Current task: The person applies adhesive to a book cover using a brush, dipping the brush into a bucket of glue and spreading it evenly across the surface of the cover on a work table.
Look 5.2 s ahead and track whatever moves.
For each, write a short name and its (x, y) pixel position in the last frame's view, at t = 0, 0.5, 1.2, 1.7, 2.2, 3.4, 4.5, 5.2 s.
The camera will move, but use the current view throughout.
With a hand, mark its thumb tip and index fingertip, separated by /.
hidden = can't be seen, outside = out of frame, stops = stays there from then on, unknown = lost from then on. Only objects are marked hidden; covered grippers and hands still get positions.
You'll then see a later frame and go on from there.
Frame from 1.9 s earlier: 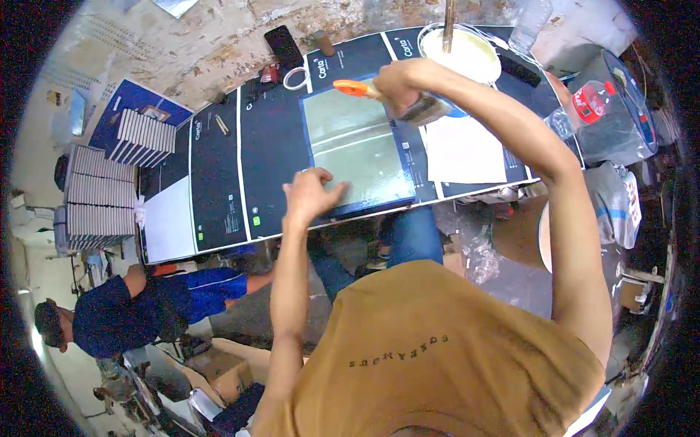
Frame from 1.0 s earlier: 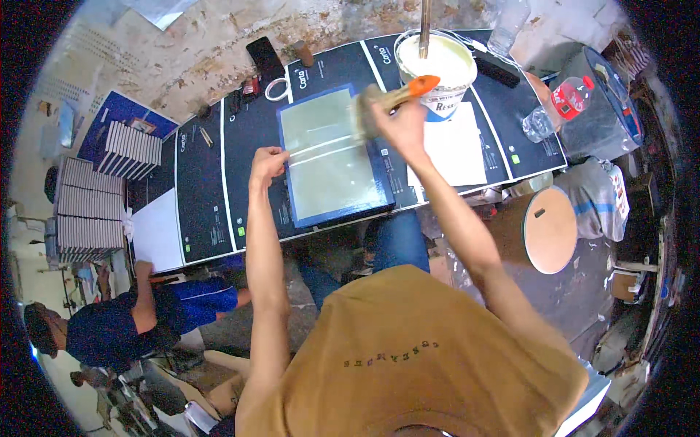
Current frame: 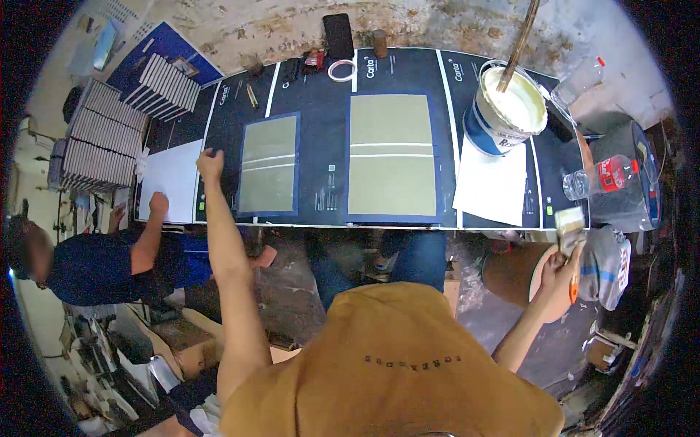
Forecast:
wide brush with orange-tipped handle: (572, 251) (559, 74) (527, 77) (476, 40) (460, 117) (481, 147) (480, 169) (392, 121)
left hand: (220, 153)/(210, 150) (246, 249)/(240, 246) (287, 249)/(282, 243) (353, 160)/(354, 149) (349, 167)/(360, 160) (339, 173)/(351, 164) (328, 173)/(350, 166) (338, 157)/(357, 157)
right hand: (578, 252)/(572, 246) (558, 69)/(559, 68) (518, 70)/(526, 82) (459, 48)/(473, 40) (454, 110)/(457, 117) (471, 133)/(485, 132) (461, 159)/(469, 158) (391, 118)/(396, 118)

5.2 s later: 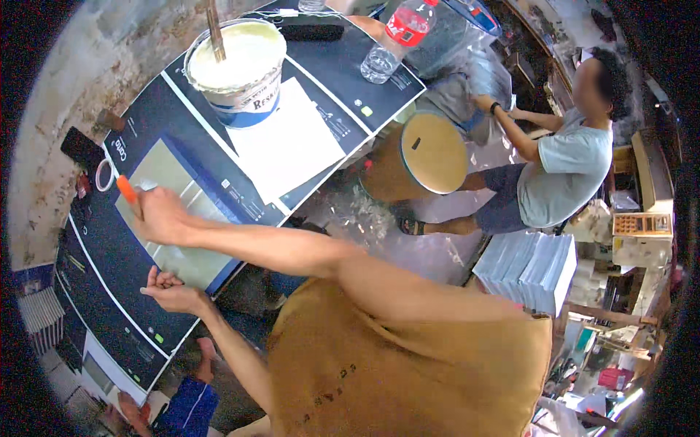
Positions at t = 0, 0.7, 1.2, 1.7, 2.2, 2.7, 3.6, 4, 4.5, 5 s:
wide brush with orange-tipped handle: (142, 210) (142, 107) (126, 176) (98, 188) (92, 193) (125, 172) (179, 167) (216, 191) (284, 207) (133, 269)
left hand: (140, 289)/(154, 265) (151, 293)/(161, 274) (155, 298)/(164, 278) (159, 297)/(167, 275) (153, 294)/(166, 273) (150, 295)/(162, 275) (149, 294)/(163, 272) (146, 293)/(161, 273) (143, 306)/(155, 281) (116, 160)/(135, 188)
right hand: (139, 210)/(144, 202) (142, 126)/(150, 112) (130, 188)/(126, 182) (106, 198)/(100, 193) (104, 205)/(96, 208) (131, 195)/(134, 179) (167, 178)/(188, 167) (209, 206)/(223, 193) (269, 216)/(279, 210) (151, 263)/(123, 259)

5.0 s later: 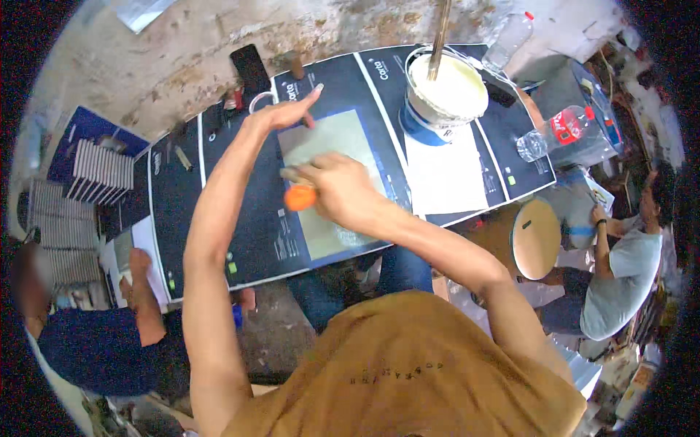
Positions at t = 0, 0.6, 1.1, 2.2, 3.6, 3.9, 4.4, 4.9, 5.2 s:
wide brush with orange-tipped handle: (297, 186) (261, 224) (278, 218) (275, 281) (285, 221) (300, 287) (351, 257) (374, 215) (411, 255)
left hand: (321, 91)/(312, 124) (316, 96)/(315, 100) (319, 94)/(301, 115) (303, 94)/(290, 116) (332, 101)/(323, 92) (343, 96)/(337, 87) (326, 103)/(326, 89) (344, 99)/(337, 88) (330, 98)/(313, 96)
right hand: (320, 193)/(295, 171) (273, 223)/(272, 216) (287, 233)/(285, 225) (286, 285)/(291, 282) (293, 221)/(287, 214) (313, 284)/(296, 280) (359, 250)/(339, 248) (382, 211)/(368, 205) (421, 245)/(408, 245)

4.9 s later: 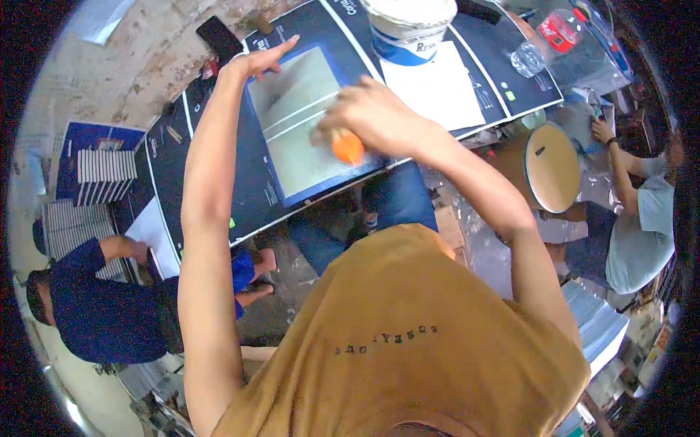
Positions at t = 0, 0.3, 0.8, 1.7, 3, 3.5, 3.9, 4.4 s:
wide brush with orange-tipped handle: (337, 140) (387, 177) (432, 91) (317, 19) (244, 116) (287, 80) (264, 89) (250, 110)
left hand: (297, 44)/(294, 38) (283, 46)/(274, 52) (271, 88)/(256, 88) (332, 175)/(288, 162) (330, 176)/(284, 166) (326, 184)/(280, 176) stops
right hand: (345, 134)/(328, 130) (395, 164)/(381, 167) (423, 120)/(411, 101) (317, 29)/(318, 21) (256, 119)/(246, 122) (301, 104)/(310, 90) (271, 105)/(274, 90) (258, 122)/(257, 111)

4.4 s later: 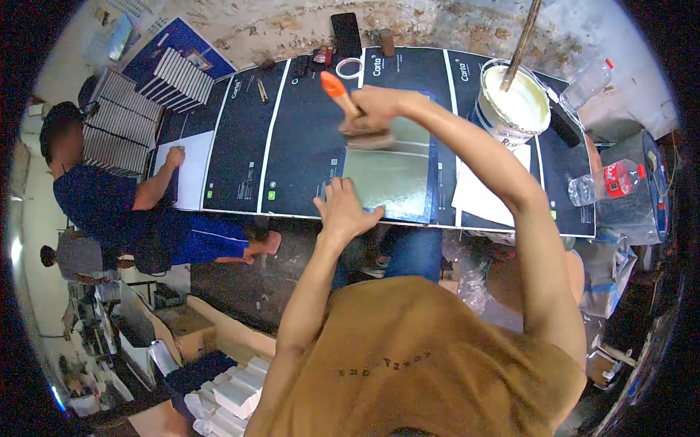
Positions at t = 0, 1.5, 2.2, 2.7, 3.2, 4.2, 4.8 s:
wide brush with orange-tipped handle: (355, 115) (463, 171) (549, 177) (496, 112) (420, 59) (438, 168) (328, 193)
blue-edged book cover with grey boards: (388, 151) (388, 151) (388, 152) (381, 149) (377, 154) stops
left hand: (378, 210)/(347, 185) (381, 209)/(350, 182) (365, 143)/(334, 133) (344, 142)/(343, 147) (340, 151)/(338, 159) (334, 150)/(334, 155) (331, 153)/(331, 157)
right hand: (356, 129)/(360, 119) (475, 184)/(466, 176) (543, 179)/(551, 159) (490, 103)/(495, 99) (410, 61)/(421, 65) (428, 171)/(429, 162) (341, 198)/(329, 196)

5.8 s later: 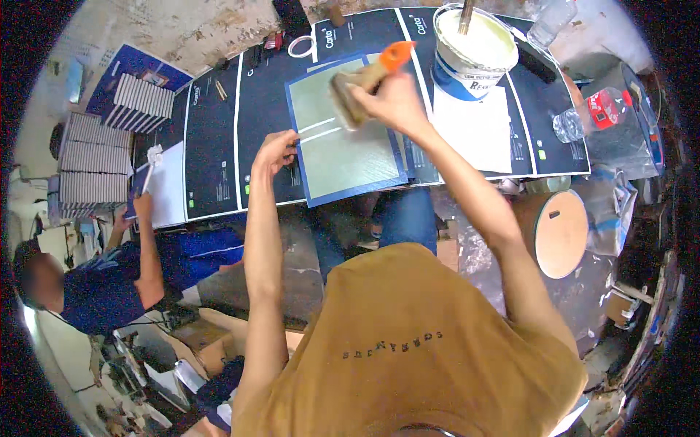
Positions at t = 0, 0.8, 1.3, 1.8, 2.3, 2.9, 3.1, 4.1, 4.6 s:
wide brush with orange-tipped handle: (367, 82) (367, 111) (373, 110) (470, 153) (530, 149) (551, 184) (554, 198) (477, 22) (439, 9)
blue-edged book cover with grey boards: (342, 128) (338, 130) (339, 129) (336, 127) (235, 168) (176, 176) stops
left hand: (296, 132)/(298, 138) (295, 141)/(291, 156) (270, 174)/(244, 162) (302, 136)/(262, 124) (217, 181)/(191, 174) (351, 117)/(315, 83) (349, 113)/(314, 87) (271, 252)/(251, 246) (348, 161)/(316, 144)
right hand: (349, 90)/(360, 83) (357, 110)/(369, 110) (360, 112)/(368, 101) (458, 146)/(465, 136) (536, 140)/(539, 137) (561, 179)/(561, 172) (565, 193)/(561, 184) (464, 14)/(476, 21) (430, 18)/outside

